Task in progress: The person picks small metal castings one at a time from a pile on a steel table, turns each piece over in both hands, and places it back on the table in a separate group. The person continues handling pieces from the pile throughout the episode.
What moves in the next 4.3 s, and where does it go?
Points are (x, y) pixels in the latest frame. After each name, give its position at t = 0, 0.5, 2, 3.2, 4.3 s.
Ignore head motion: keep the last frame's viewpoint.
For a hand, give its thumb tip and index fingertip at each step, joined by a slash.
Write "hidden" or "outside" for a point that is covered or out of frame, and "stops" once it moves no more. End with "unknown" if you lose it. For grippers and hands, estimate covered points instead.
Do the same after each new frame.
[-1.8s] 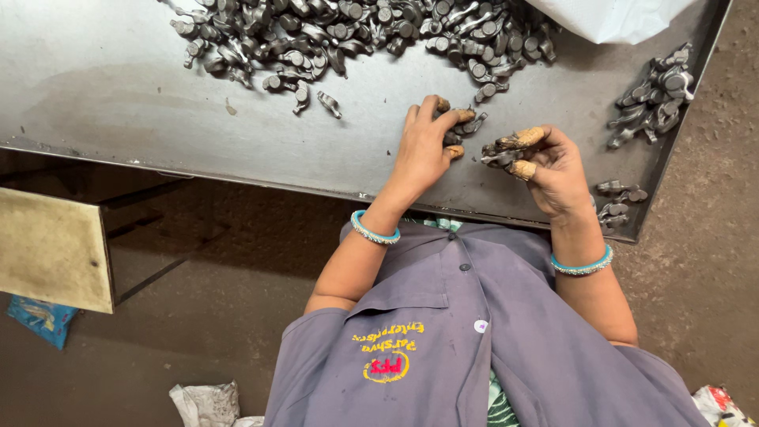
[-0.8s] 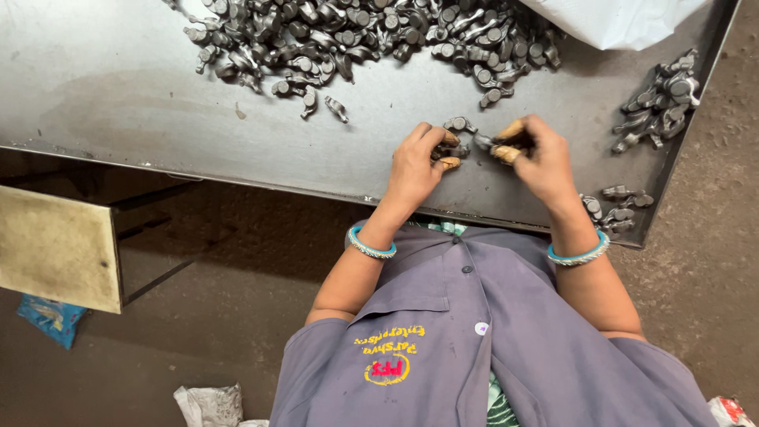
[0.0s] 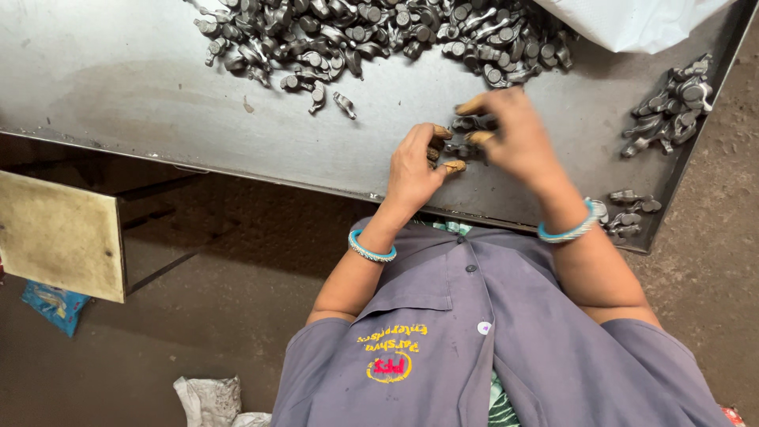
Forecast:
small metal casting: (460, 149) (480, 136) hidden hidden hidden
small metal casting: (466, 122) hidden (485, 160) hidden hidden
small metal casting: hidden hidden (480, 130) (531, 156) hidden
small metal casting: hidden hidden (494, 114) (486, 126) (515, 145)
small metal casting: hidden hidden hidden (493, 114) (479, 134)
left hand: (454, 163)/(442, 136) (463, 158)/(462, 133) (464, 151)/(468, 148) (489, 139)/(495, 100) (458, 150)/(472, 118)
right hand: (478, 131)/(477, 107) (502, 131)/(501, 115) (497, 168)/(496, 145) (542, 164)/(558, 142) (523, 151)/(532, 130)

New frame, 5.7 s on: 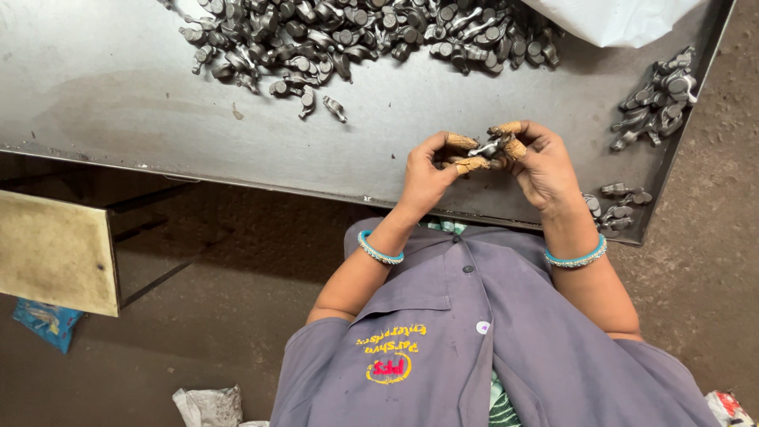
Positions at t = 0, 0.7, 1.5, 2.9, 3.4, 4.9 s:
small metal casting: hidden hidden (465, 146) (483, 144) hidden hidden
left hand: (468, 163)/(470, 146) (451, 90)/(453, 32) (462, 165)/(461, 126) (460, 150)/(460, 139) (427, 126)/(427, 112) (491, 31)/outside
right hand: (507, 140)/(502, 132) (474, 79)/(477, 45) (527, 144)/(523, 130) (495, 134)/(492, 134) (465, 163)/(466, 138) (504, 73)/(534, 38)

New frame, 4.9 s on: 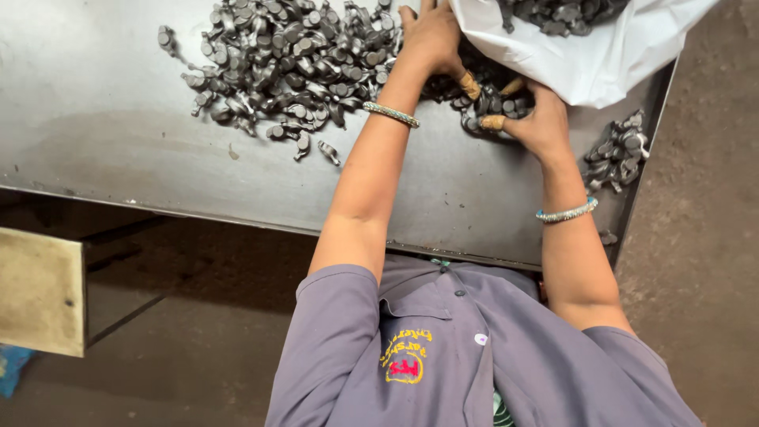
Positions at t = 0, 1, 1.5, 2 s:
heap of metal castings: (477, 97) (430, 146) (434, 141) (434, 141)
handful of metal castings: hidden (529, 126) (527, 180) (489, 232)
left hand: (472, 88)/(471, 7) (446, 232)/(428, 174) (434, 207)/(434, 158) (421, 191)/(429, 143)
right hand: (484, 124)/(509, 94) (504, 131)/(540, 115) (539, 185)/(532, 162) (486, 238)/(481, 229)

